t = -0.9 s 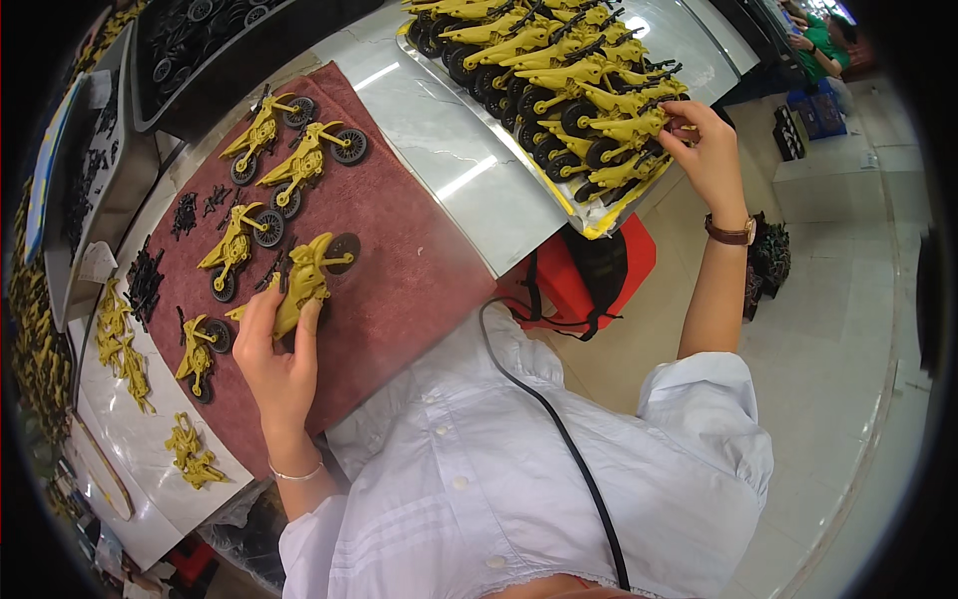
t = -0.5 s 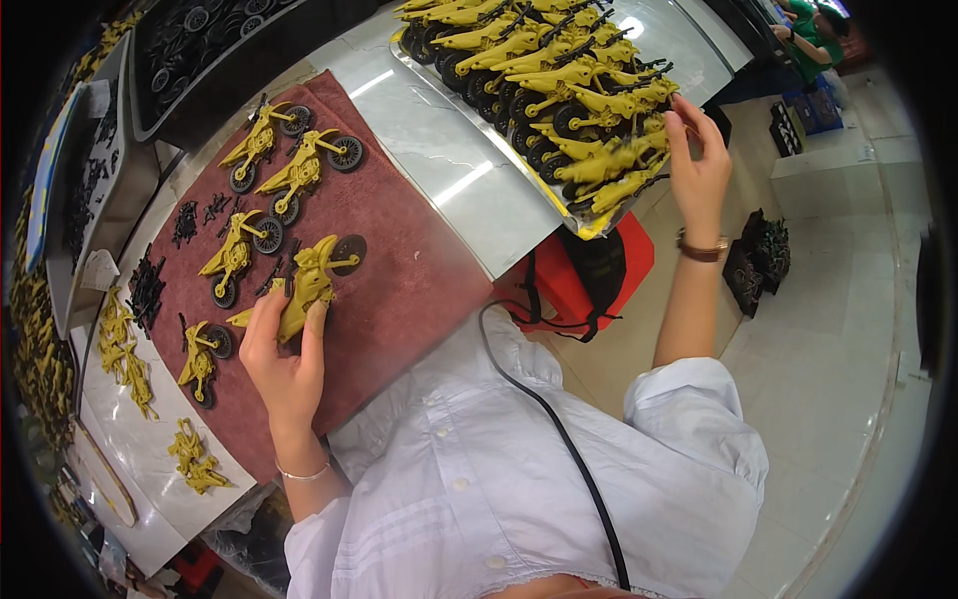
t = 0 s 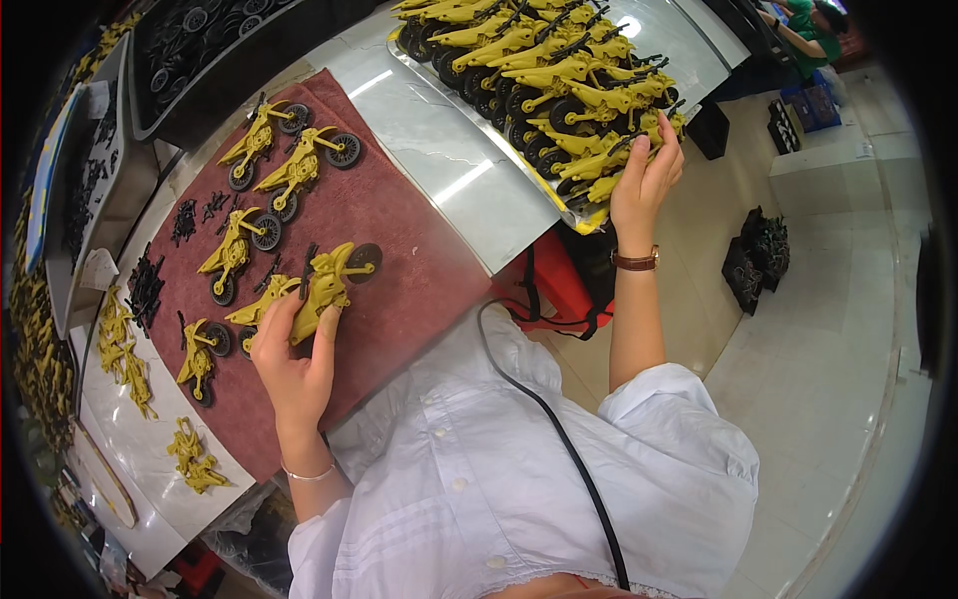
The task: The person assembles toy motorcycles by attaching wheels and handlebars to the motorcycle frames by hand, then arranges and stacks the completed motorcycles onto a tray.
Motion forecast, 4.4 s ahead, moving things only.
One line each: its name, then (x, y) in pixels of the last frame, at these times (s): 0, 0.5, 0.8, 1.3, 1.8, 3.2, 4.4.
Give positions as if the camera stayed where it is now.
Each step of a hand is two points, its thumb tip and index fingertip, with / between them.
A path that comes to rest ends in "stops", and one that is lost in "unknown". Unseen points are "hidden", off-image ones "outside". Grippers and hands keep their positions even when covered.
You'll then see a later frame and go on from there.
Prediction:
yellow toy motorcycle: (301, 163) (301, 163) (301, 163) (301, 163) (300, 162) outside outside
yellow toy motorcycle: (196, 356) (196, 356) (196, 356) (190, 367) (199, 352) (242, 321) (422, 69)
yellow toy motorcycle: (265, 304) (265, 304) (265, 304) (265, 304) (231, 359) (263, 326) outside
yellow toy motorcycle: (325, 283) (401, 270) (529, 234) (602, 121) stops
left hand: (329, 313)/(304, 297) (403, 302)/(380, 278) (490, 308)/(467, 237) (270, 354)/(236, 306) (250, 387)/(216, 366) (292, 351)/(239, 291) (419, 53)/(416, 49)
right hand: (640, 143)/(661, 122) (601, 217)/(625, 183) (581, 214)/(581, 171) (645, 109)/(651, 85) (312, 172)/(329, 117) outside outside

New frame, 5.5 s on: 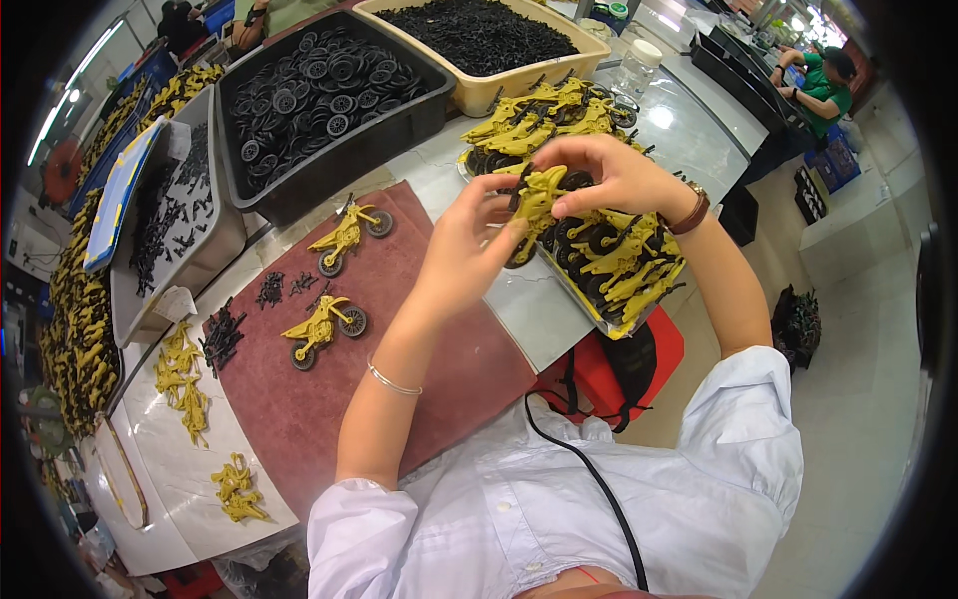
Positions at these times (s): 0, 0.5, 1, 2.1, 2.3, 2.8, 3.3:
yellow toy motorcycle: (346, 232) (346, 232) (346, 232) (355, 273) (356, 273) (366, 242) (653, 137)
yellow toy motorcycle: (319, 326) (323, 324) (340, 295) (651, 135) (657, 167) (675, 194) (675, 194)
yellow toy motorcycle: (537, 199) (616, 132) (557, 122) (610, 132) (610, 132) (610, 132) hidden
left hand: (523, 226)/(511, 185) (343, 326)/(326, 276) (359, 320)/(336, 265) (366, 294)/(343, 256) (361, 299)/(340, 263) (391, 261)/(363, 223) (662, 173)/(647, 123)
right hand: (561, 203)/(537, 165) (643, 122)/(636, 105) (578, 113)/(576, 94) (673, 140)/(672, 115) (673, 164)/(666, 143) (706, 160)/(694, 151) (726, 290)/(714, 280)

